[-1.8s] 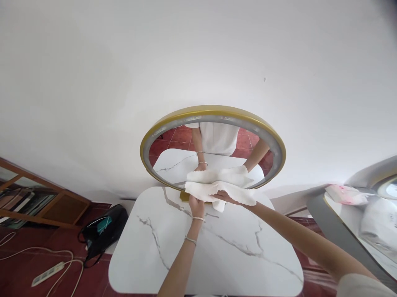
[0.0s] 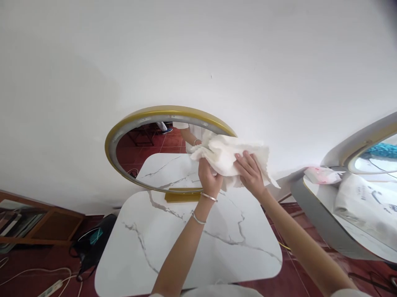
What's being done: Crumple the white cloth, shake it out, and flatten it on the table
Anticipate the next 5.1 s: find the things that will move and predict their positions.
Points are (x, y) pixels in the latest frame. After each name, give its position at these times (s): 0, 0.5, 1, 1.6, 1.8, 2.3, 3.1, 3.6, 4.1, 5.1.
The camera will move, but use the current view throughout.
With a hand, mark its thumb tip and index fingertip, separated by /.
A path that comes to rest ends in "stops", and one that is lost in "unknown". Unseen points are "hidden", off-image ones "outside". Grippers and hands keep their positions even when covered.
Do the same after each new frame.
white cloth: (231, 158) (227, 222) (225, 230) (222, 243) (216, 244) (210, 246) (191, 243) (212, 243) (237, 266) (226, 224)
left hand: (220, 165)/(215, 156) (215, 221)/(218, 210) (213, 213)/(216, 210) (195, 226)/(193, 228) (182, 221)/(176, 226) (155, 225)/(153, 227) (159, 233)/(157, 235) (159, 225)/(160, 226) (157, 269)/(161, 269) (216, 199)/(214, 190)
right hand: (242, 170)/(233, 163) (223, 231)/(217, 225) (230, 214)/(223, 207) (228, 223)/(220, 214) (236, 226)/(234, 221) (252, 225)/(257, 224) (232, 245)/(232, 249) (258, 215)/(260, 213) outside/(342, 267) (218, 196)/(218, 189)

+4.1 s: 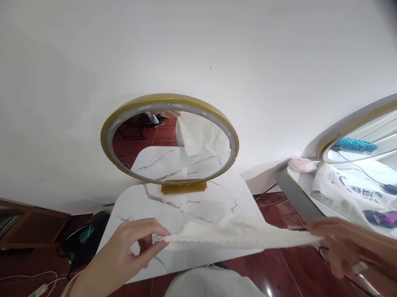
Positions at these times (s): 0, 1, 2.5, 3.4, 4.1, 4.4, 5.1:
white cloth: (236, 235) (221, 211) (232, 216) (233, 229) (198, 225) (179, 226) (146, 219)
left hand: (165, 244)/(167, 245) (210, 190)/(208, 182) (226, 202)/(227, 190) (220, 203)/(221, 201) (188, 202)/(184, 191) (170, 204)/(164, 193) (135, 197)/(132, 189)
right hand: (340, 252)/(317, 228) (212, 186)/(212, 180) (233, 203)/(231, 192) (243, 216)/(250, 209) (196, 200)/(200, 190) (175, 205)/(176, 193) (139, 199)/(141, 189)

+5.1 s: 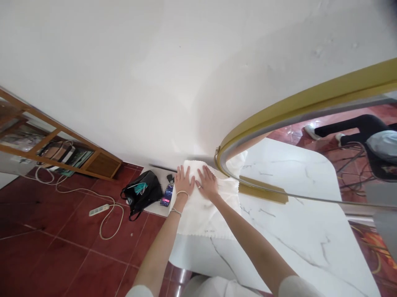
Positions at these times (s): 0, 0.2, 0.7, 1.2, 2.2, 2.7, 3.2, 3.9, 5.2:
white cloth: (206, 205) (201, 214) (199, 235) (206, 200) (284, 253) (293, 258) (251, 250) (273, 285) outside
left hand: (195, 176)/(191, 166) (184, 188)/(178, 179) (178, 222)/(172, 210) (196, 192)/(193, 180) (267, 237)/(269, 221) (274, 250)/(275, 234) (234, 207)/(229, 195) (264, 234)/(262, 226) outside
right hand: (199, 180)/(201, 169) (189, 196)/(189, 185) (199, 255)/(192, 235) (209, 198)/(203, 190) (281, 255)/(283, 238) (290, 261)/(294, 247) (250, 250)/(251, 241) (262, 235)/(261, 226) (350, 294)/(346, 289)

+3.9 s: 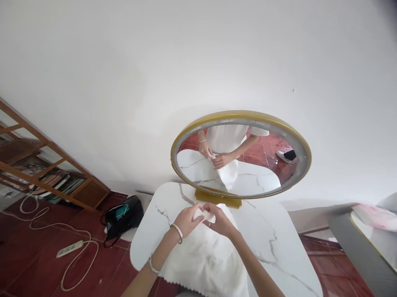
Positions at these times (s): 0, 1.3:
left hand: (202, 216)/(204, 213) (172, 232)/(166, 232)
right hand: (204, 221)/(203, 213) (252, 250)/(254, 250)

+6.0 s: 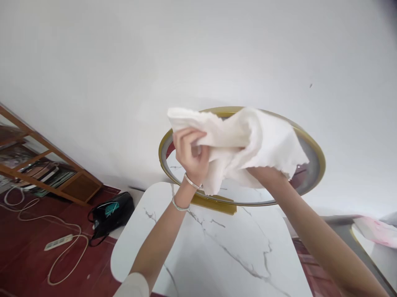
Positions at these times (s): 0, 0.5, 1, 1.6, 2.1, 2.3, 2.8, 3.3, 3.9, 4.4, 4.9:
white cloth: (239, 144) (198, 185) (202, 209) (195, 224) (187, 234) (187, 234) (183, 235) (186, 236) (239, 271) outside (252, 257)
left hand: (200, 143)/(204, 137) (181, 181)/(178, 178) (179, 222)/(184, 219) (169, 239)/(177, 240) (172, 240)/(173, 230) (170, 241)/(169, 241) (160, 242)/(159, 247) (149, 243)/(147, 248) (173, 272)/(173, 274) (229, 225)/(228, 229) (238, 223)/(239, 211)

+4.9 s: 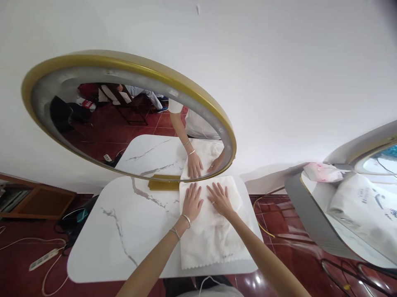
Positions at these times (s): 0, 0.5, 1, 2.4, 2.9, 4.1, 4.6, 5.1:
white cloth: (214, 224) (217, 213) (223, 209) (228, 234) (223, 238) (139, 219) (126, 213) (116, 255)
left hand: (201, 199)/(202, 187) (206, 185)/(204, 176) (219, 185)/(216, 177) (234, 264)/(236, 237) (206, 197)/(209, 196) (140, 190)/(135, 182) (119, 190)/(118, 184) (101, 246)/(97, 233)
right hand: (212, 198)/(209, 188) (207, 184)/(205, 177) (227, 182)/(228, 173) (237, 236)/(239, 219) (232, 231)/(240, 220) (143, 200)/(142, 189) (122, 199)/(122, 188) (104, 291)/(103, 258)

